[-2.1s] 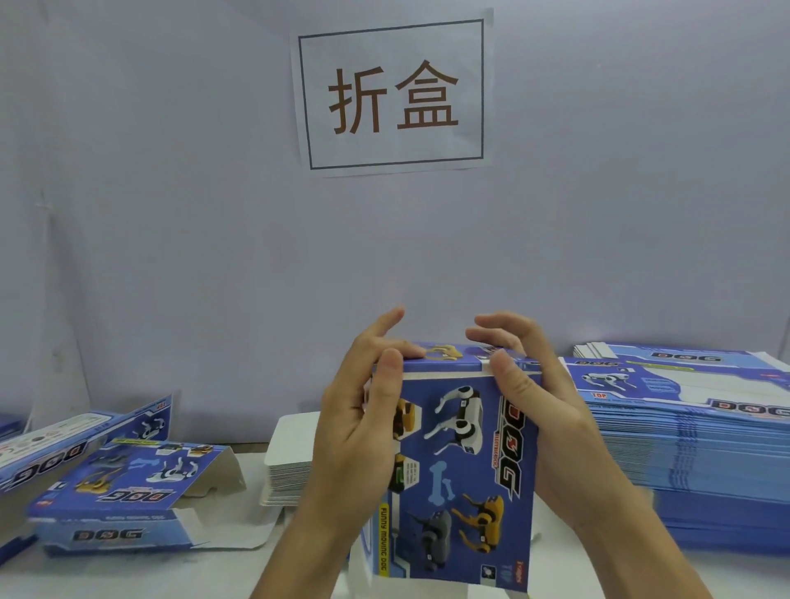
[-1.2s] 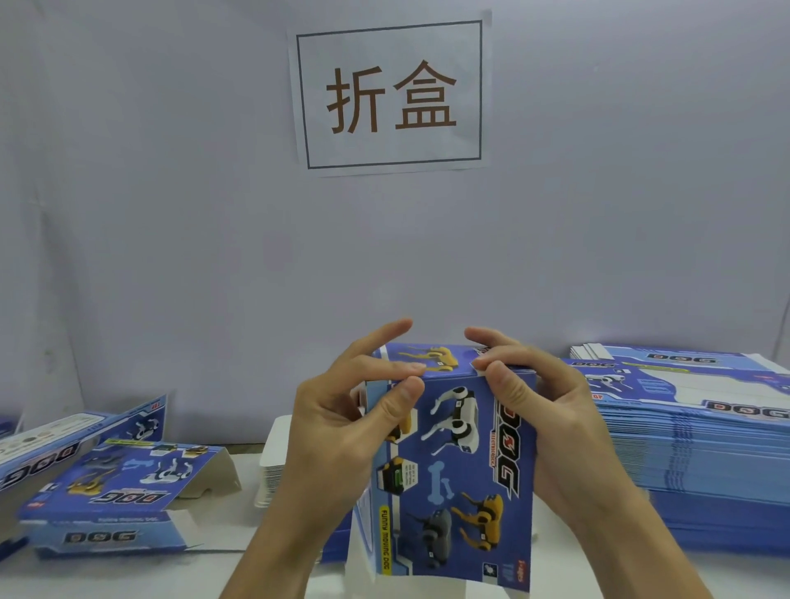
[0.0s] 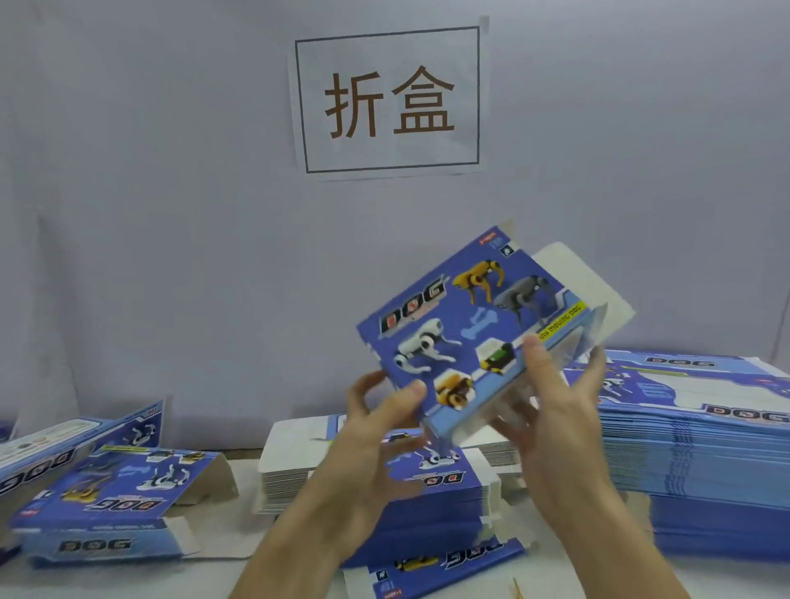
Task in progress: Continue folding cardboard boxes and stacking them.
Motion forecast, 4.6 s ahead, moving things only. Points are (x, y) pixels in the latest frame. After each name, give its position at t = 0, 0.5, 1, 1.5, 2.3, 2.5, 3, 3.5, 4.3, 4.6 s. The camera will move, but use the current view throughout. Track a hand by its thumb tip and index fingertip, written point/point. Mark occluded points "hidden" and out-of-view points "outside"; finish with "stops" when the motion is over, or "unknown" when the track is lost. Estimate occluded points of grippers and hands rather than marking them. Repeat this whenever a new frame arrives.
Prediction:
blue DOG toy box: (475, 331) (426, 496) (430, 494) (426, 488) (430, 514) (428, 513) (434, 508) (401, 537) (414, 545) (465, 522)
left hand: (440, 393)/(408, 377) (359, 365)/(375, 344) (407, 375)/(388, 338) (399, 366)/(371, 347) (350, 378)/(369, 364) (331, 388)/(362, 405) (353, 365)/(382, 368) (364, 394)/(376, 393) (400, 423)/(414, 406) (409, 532)/(440, 482)
right hand: (523, 338)/(582, 318) (431, 420)/(453, 336) (456, 378)/(495, 350) (455, 373)/(444, 340) (472, 382)/(454, 373) (497, 389)/(456, 398) (473, 368)/(478, 328) (457, 386)/(421, 417) (459, 424)/(447, 415) (548, 388)/(548, 365)

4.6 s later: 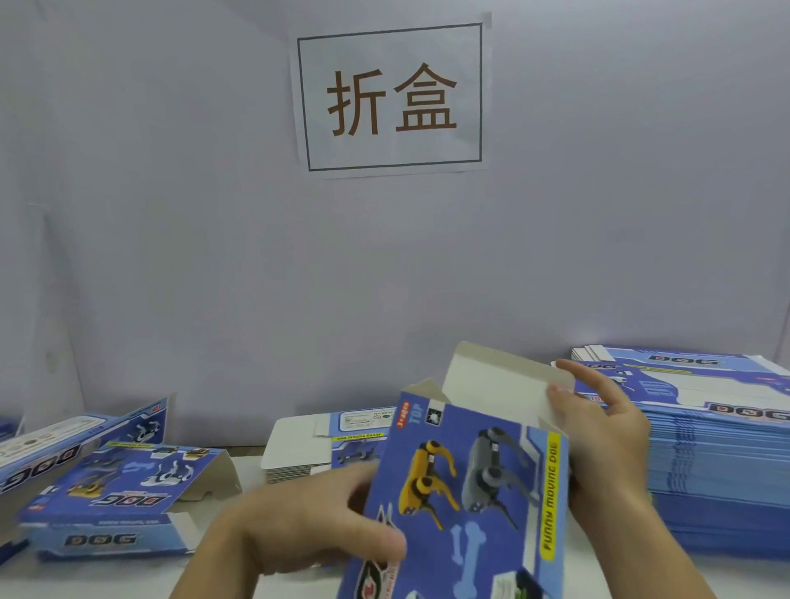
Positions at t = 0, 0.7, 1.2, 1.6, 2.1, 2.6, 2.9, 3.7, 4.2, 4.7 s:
blue DOG toy box: (467, 519) (126, 476) (126, 476) (126, 476) (370, 373) (457, 415) (419, 434) (21, 433) stops
blue DOG toy box: (360, 442) (360, 442) (360, 442) (360, 442) (360, 442) (360, 442) (360, 442) (360, 442) (360, 442) (385, 457)
left hand: (411, 528)/(442, 479) (373, 447)/(352, 399) (390, 490)/(382, 448) (316, 444)/(280, 362) (337, 388)/(386, 354) (384, 434)/(412, 346) (389, 411)/(390, 404) (354, 452)/(336, 413) (378, 510)/(367, 453) (365, 473)/(369, 462)
right hand: (550, 386)/(550, 362) (531, 412)/(525, 384) (502, 434)/(483, 422) (492, 438)/(473, 425) (488, 375)/(440, 406) (473, 431)/(455, 417) (520, 370)/(473, 370) (521, 415)/(499, 401) (491, 441)/(468, 429) (485, 443)/(463, 428)

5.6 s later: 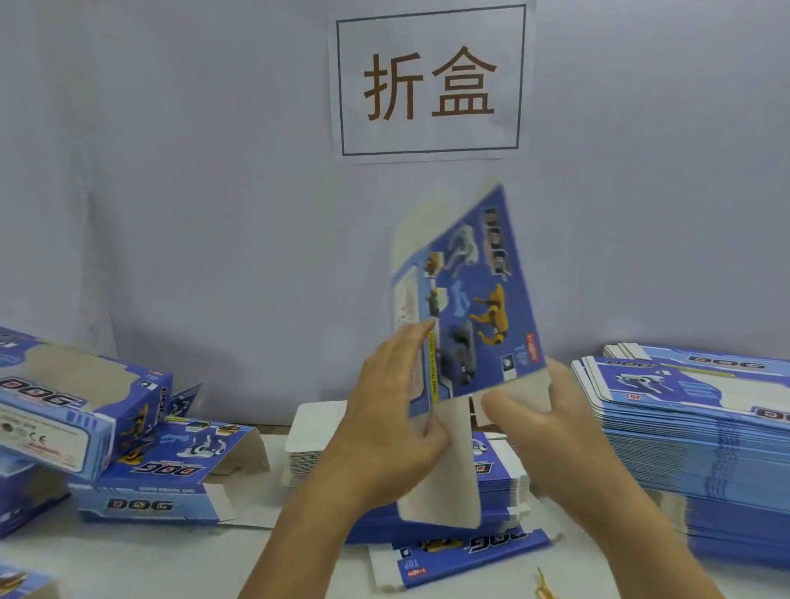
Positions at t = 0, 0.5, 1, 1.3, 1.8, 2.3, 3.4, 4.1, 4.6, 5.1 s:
blue DOG toy box: (467, 315) (448, 320) (427, 334) (418, 336) (429, 342) (459, 382) (400, 360) (413, 417) (430, 390) (454, 396)
left hand: (445, 414)/(439, 316) (448, 392)/(415, 311) (469, 424)/(428, 324) (423, 389)/(364, 319) (401, 395)/(408, 325) (419, 424)/(435, 344) (427, 370)/(411, 351) (414, 341)/(370, 294) (435, 338)/(422, 330) (402, 344)/(418, 320)
right hand: (473, 390)/(471, 374) (464, 393)/(453, 384) (466, 407)/(466, 411) (463, 405)/(458, 423) (468, 440)/(435, 384) (519, 362)/(485, 351) (438, 402)/(469, 365) (453, 388)/(511, 309) (463, 368)/(482, 328) (529, 347)/(506, 330)

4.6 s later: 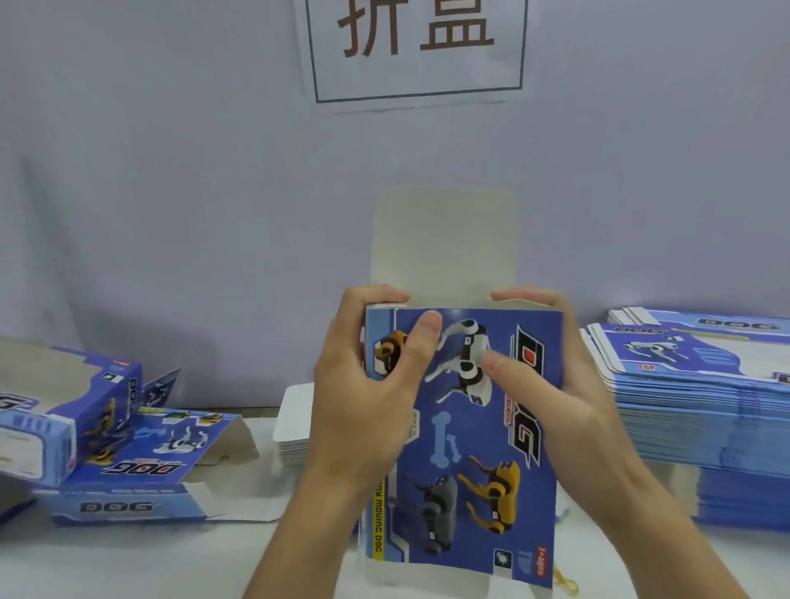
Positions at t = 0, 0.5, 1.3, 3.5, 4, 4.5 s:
blue DOG toy box: (463, 438) (484, 458) (482, 459) (540, 552) (544, 554) (516, 495)
left hand: (438, 317)/(420, 306) (397, 325)/(415, 295) (390, 309)/(409, 278) (437, 395)/(440, 389) (433, 396)/(439, 392) (457, 354)/(463, 343)
right hand: (471, 350)/(492, 301) (551, 322)/(521, 303) (542, 327)/(511, 290) unknown

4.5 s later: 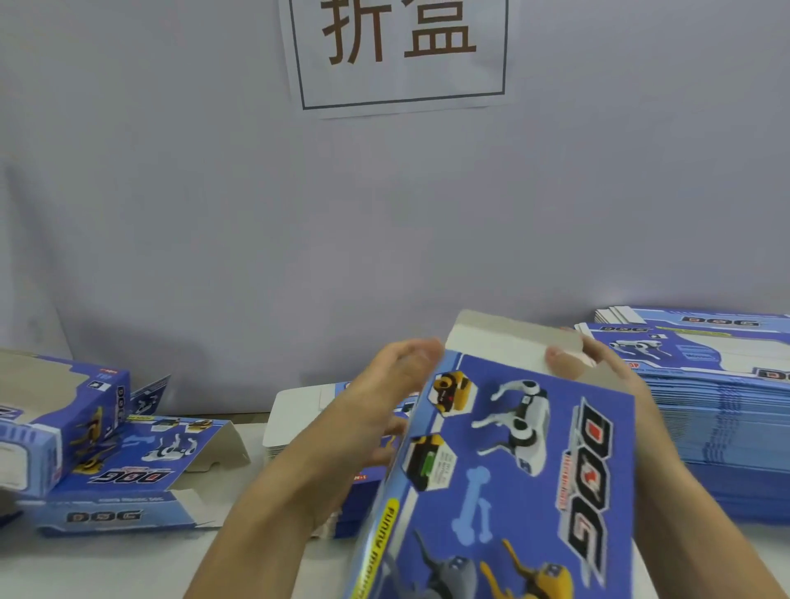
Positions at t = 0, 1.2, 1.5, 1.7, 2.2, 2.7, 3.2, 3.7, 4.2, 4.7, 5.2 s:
blue DOG toy box: (500, 494) (459, 459) (456, 458) (448, 452) (450, 447) (446, 443) (445, 445) (453, 448) (451, 450) (446, 451) (421, 382)
left hand: (437, 355)/(446, 344) (371, 331)/(370, 311) (368, 323)/(380, 312) (332, 322)/(372, 315) (366, 308)/(390, 293) (362, 316)/(387, 305) (355, 336)/(378, 317) (389, 335)/(409, 322) (421, 348)/(422, 320) (430, 362)/(436, 338) (350, 310)/(323, 260)
right hand: (545, 350)/(543, 333) (517, 321)/(495, 313) (523, 328)/(498, 306) (537, 316)/(482, 318) (513, 306)/(487, 298) (519, 321)/(487, 302) (502, 316)/(485, 310) (502, 329)/(506, 333) (490, 344)/(483, 326) (499, 354)/(486, 345) (509, 341)/(508, 272)

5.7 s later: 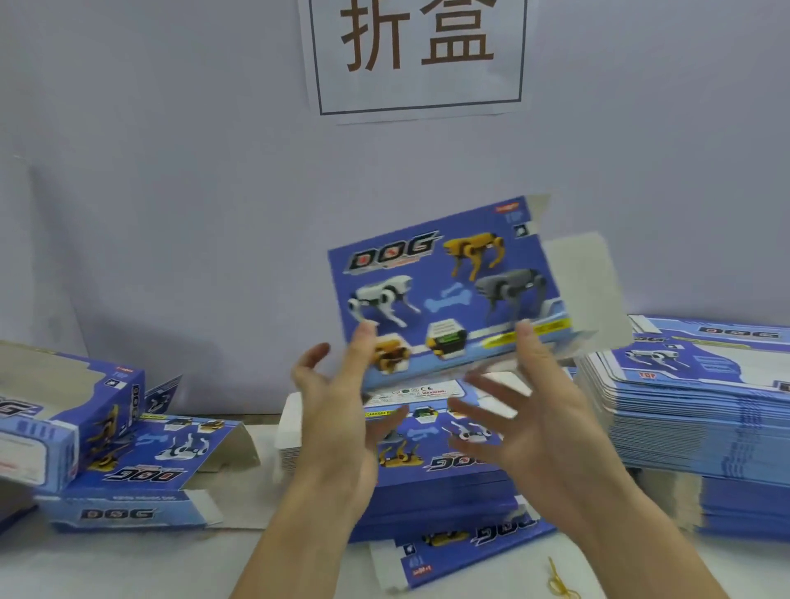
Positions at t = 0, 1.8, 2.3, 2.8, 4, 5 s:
blue DOG toy box: (447, 294) (450, 500) (479, 488) (455, 533) (472, 504) (199, 367)
left hand: (376, 325)/(351, 333) (374, 360)/(403, 365) (381, 342)/(430, 365) (406, 379)/(414, 365) (445, 402)/(472, 397) (428, 483)/(410, 422)
right hand: (516, 333)/(485, 352) (527, 361)/(487, 370) (518, 333)/(529, 289) (517, 340)/(457, 367) (581, 358)/(583, 326) (554, 400)/(525, 379)

